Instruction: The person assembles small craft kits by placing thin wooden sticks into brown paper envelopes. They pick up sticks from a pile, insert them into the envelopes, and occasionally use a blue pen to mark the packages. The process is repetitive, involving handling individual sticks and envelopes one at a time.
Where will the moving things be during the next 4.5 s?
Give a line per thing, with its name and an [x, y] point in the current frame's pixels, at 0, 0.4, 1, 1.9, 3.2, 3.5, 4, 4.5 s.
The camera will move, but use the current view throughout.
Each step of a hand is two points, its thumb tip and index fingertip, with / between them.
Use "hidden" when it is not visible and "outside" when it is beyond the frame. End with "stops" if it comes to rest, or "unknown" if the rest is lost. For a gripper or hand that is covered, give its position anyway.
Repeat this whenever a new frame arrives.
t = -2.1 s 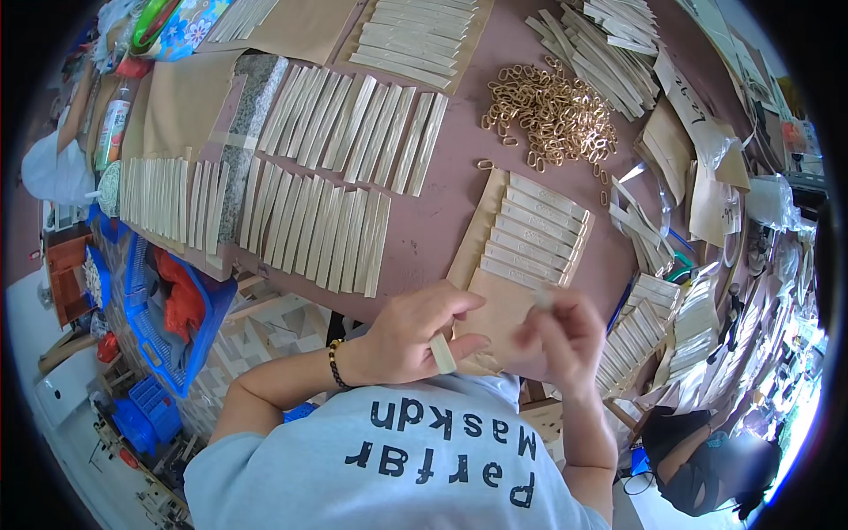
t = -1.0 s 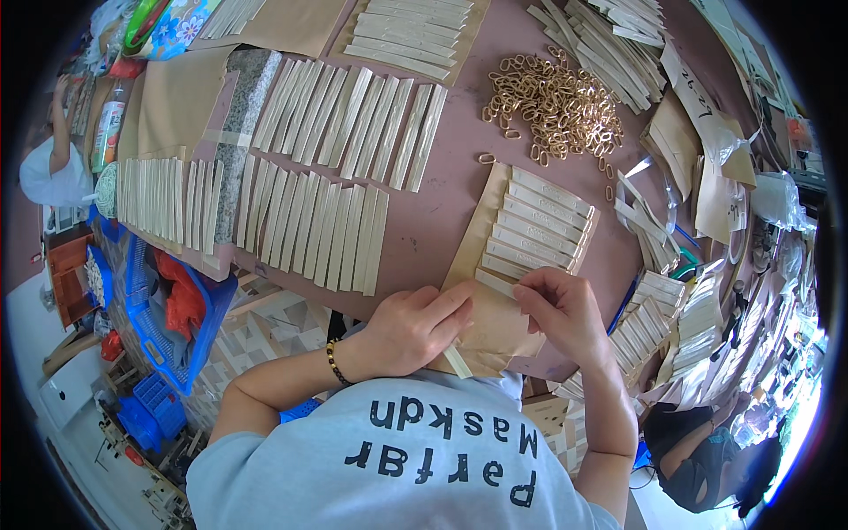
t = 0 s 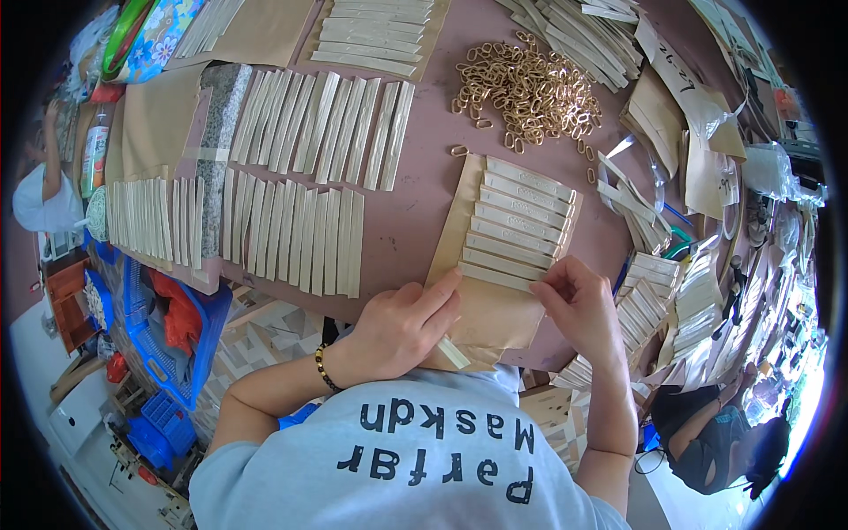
thin cream strip: [450, 351] [393, 296] [499, 300] [487, 290] stops
bunch of thin cream strips: [633, 205] [633, 205] [633, 205] [633, 205] [636, 187] [655, 198] [486, 247] [374, 314]
left hand: [445, 321]/[449, 299] [436, 302]/[471, 287] [455, 351]/[463, 294] [444, 336]/[452, 311] [435, 328]/[440, 302] [496, 340]/[514, 276] [478, 235]/[518, 213] [435, 340]/[430, 328]
right hand: [539, 287]/[548, 287] [475, 330]/[488, 303] [519, 316]/[514, 310] [513, 299]/[513, 294] [644, 214]/[652, 192] [643, 219]/[663, 198] [533, 289]/[550, 258] [519, 336]/[523, 327]

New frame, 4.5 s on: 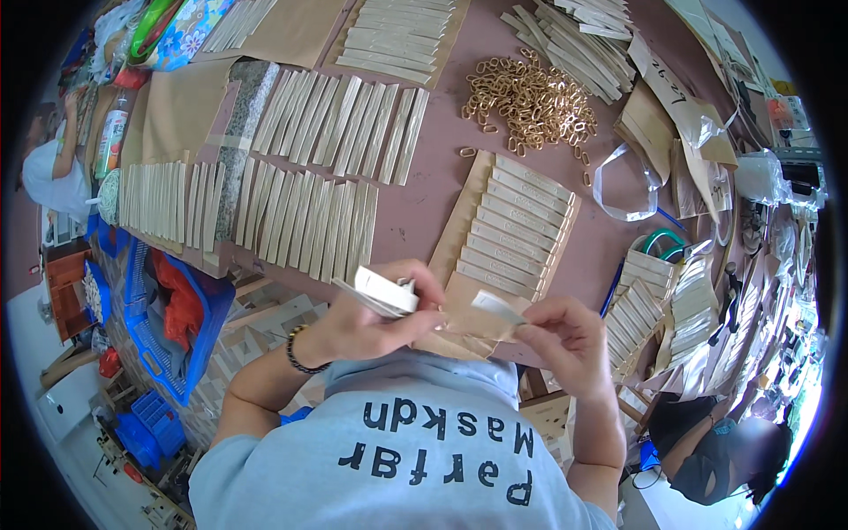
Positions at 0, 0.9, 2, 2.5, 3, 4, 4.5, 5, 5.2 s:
bunch of thin cream strips: [384, 294] [440, 360] [412, 287] [425, 324] [435, 341] [423, 366] [427, 368] [420, 367] [390, 342]
thin cream strip: [500, 307] [485, 294] stops
left hand: [440, 327]/[436, 314] [433, 332]/[443, 310] [450, 342]/[455, 283] [445, 354]/[459, 297] [448, 366]/[465, 302] [422, 339]/[437, 315] [418, 342]/[436, 319] [416, 345]/[431, 322] [415, 341]/[418, 326]
right hand: [521, 328]/[525, 320] [513, 306]/[511, 308] [457, 323]/[456, 306] [450, 345]/[458, 332] [440, 358]/[442, 349] [509, 322]/[506, 323] [516, 320]/[523, 319] [515, 316]/[536, 318] [507, 325]/[523, 319]

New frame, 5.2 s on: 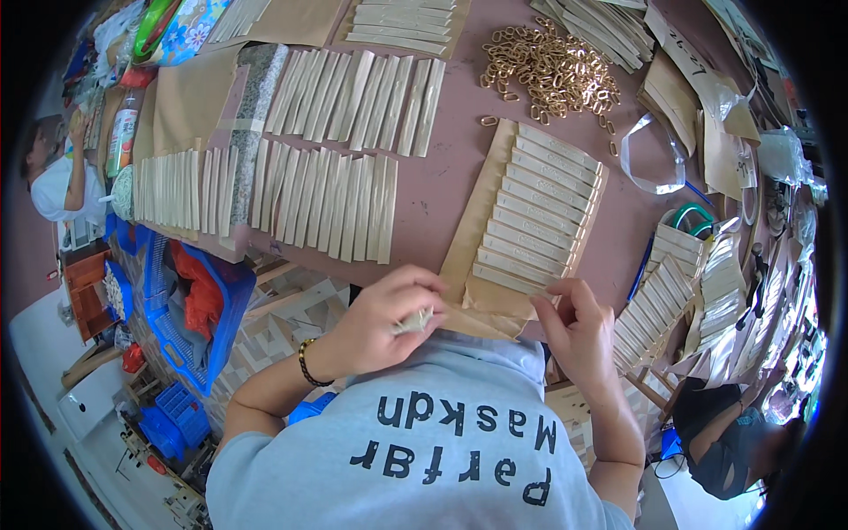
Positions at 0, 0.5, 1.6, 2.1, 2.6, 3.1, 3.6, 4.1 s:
bunch of thin cream strips: [415, 321] [430, 278] [443, 348] hidden hidden hidden hidden hidden
thin cream strip: hidden hidden [499, 299] [506, 297] [504, 294] [518, 301] stops
left hand: [440, 320]/[444, 304] [478, 305]/[477, 266] [446, 326]/[460, 302] [444, 328]/[459, 302] [441, 327]/[457, 301] [444, 331]/[460, 305] [486, 323]/[504, 303] [520, 309]/[537, 269]
right hand: [536, 303]/[552, 297] [450, 325]/[450, 313] [532, 311]/[531, 317] [545, 309]/[550, 310] [541, 308]/[553, 307] [585, 309]/[590, 307] [541, 325]/[548, 307] [567, 310]/[574, 294]

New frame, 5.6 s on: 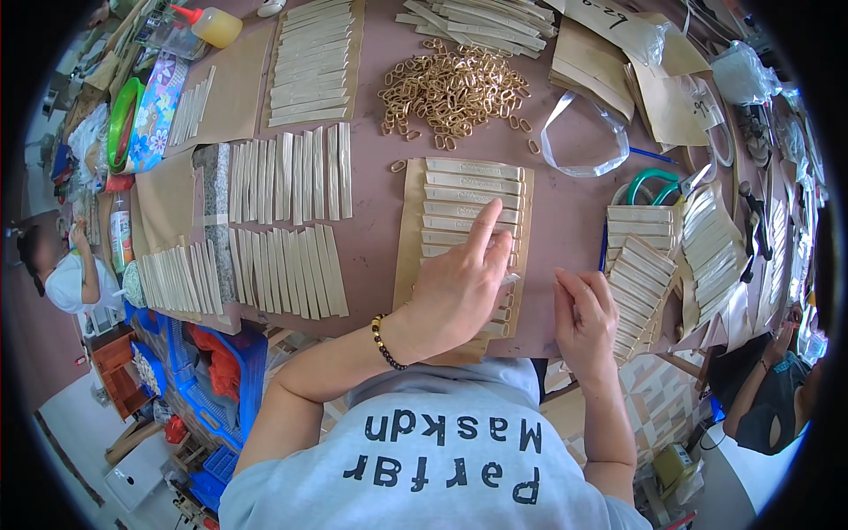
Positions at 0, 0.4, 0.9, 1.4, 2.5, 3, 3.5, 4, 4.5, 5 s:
bunch of thin cream strips: [506, 280] [505, 276] [500, 273] [425, 311] hidden [435, 322] [432, 271] [424, 274] [417, 329] [390, 333]
brown paper sheet lined with strips: [464, 250] [464, 250] [464, 250] [464, 250] [464, 250] [464, 250] [466, 258] [580, 422] [615, 321] [606, 305]
blue pen: [603, 246] [603, 246] [603, 246] [578, 246] [562, 286] [560, 229] [514, 173] [691, 489] [611, 240] [522, 220]
plain brown paper sheet: hidden hidden hidden hidden hidden hidden hidden [452, 263] [455, 257] [439, 279]
left hand: [496, 284]/[501, 237] [495, 281]/[500, 241] [497, 278]/[498, 241] [431, 316]/[427, 290] [472, 343]/[489, 309] [439, 321]/[441, 282] [431, 271]/[419, 217] [436, 272]/[424, 227] [431, 335]/[422, 311] [424, 313]/[439, 300]
right hand: [559, 288]/[561, 275] [559, 289]/[562, 275] [581, 281]/[586, 266] [594, 280]/[594, 261] [550, 271]/[544, 268] [538, 218]/[543, 202] [496, 192]/[509, 175] [650, 453]/[668, 454] [599, 254]/[608, 225] [508, 286]/[498, 253]

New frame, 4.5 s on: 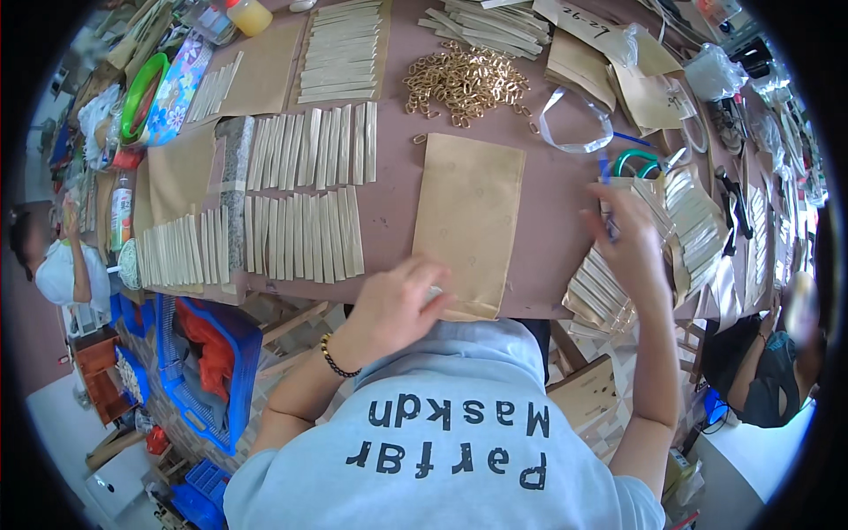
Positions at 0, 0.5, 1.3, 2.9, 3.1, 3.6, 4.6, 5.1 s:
bunch of thin cream strips: [432, 293] [410, 288] [435, 216] [477, 223] [477, 221] [478, 220] [396, 189] [449, 221]
brown paper sheet lined with strips: [617, 265] [608, 247] stops
blue pen: [606, 192] [529, 166] stops
plain brown paper sheet: [466, 225] [451, 247] [479, 243] stops
thin cream strip: hidden hidden hidden [450, 150] [452, 169] [455, 169] stops
left hand: [445, 298]/[437, 275] [445, 264]/[457, 257] [447, 230]/[452, 202] [452, 241]/[445, 227] [453, 238]/[444, 226] [451, 236]/[444, 228] [421, 200]/[437, 181] [428, 242]/[431, 222]
right hand: [595, 217]/[600, 191] [517, 249]/[508, 216] [461, 248]/[468, 229] [475, 156]/[473, 154] [477, 169]/[476, 172] [480, 168]/[480, 172] [439, 226]/[436, 212] [490, 219]/[487, 210]

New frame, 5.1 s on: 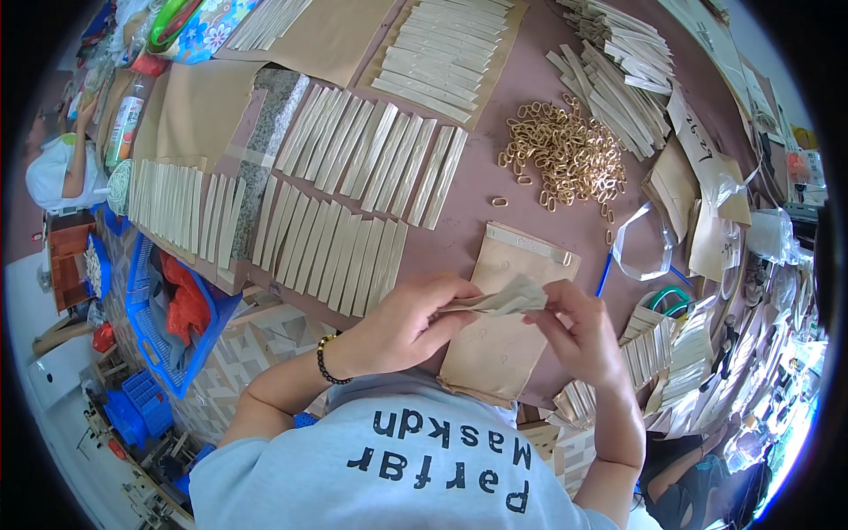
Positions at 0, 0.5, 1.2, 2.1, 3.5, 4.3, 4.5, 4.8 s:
bunch of thin cream strips: [493, 301] [467, 313] [506, 312] [505, 309] [431, 333] [427, 374] [493, 361] [497, 348]
thin cream strip: hidden [533, 272] [516, 261] [517, 257] stops
thin cream strip: hidden hidden hidden hidden [501, 316] [533, 280] [510, 274] [511, 273]
left hand: [466, 318]/[476, 296] [450, 334]/[447, 312] [472, 326]/[468, 310] [472, 324]/[470, 307] [458, 340]/[461, 318] [445, 311]/[455, 294] [468, 340]/[482, 324] [469, 331]/[472, 315]
right hand: [531, 313]/[531, 301] [563, 282]/[559, 279] [550, 270]/[548, 274] [551, 268]/[561, 269] [531, 331]/[529, 322] [558, 300]/[555, 293] [543, 287]/[540, 285] [540, 283]/[536, 284]

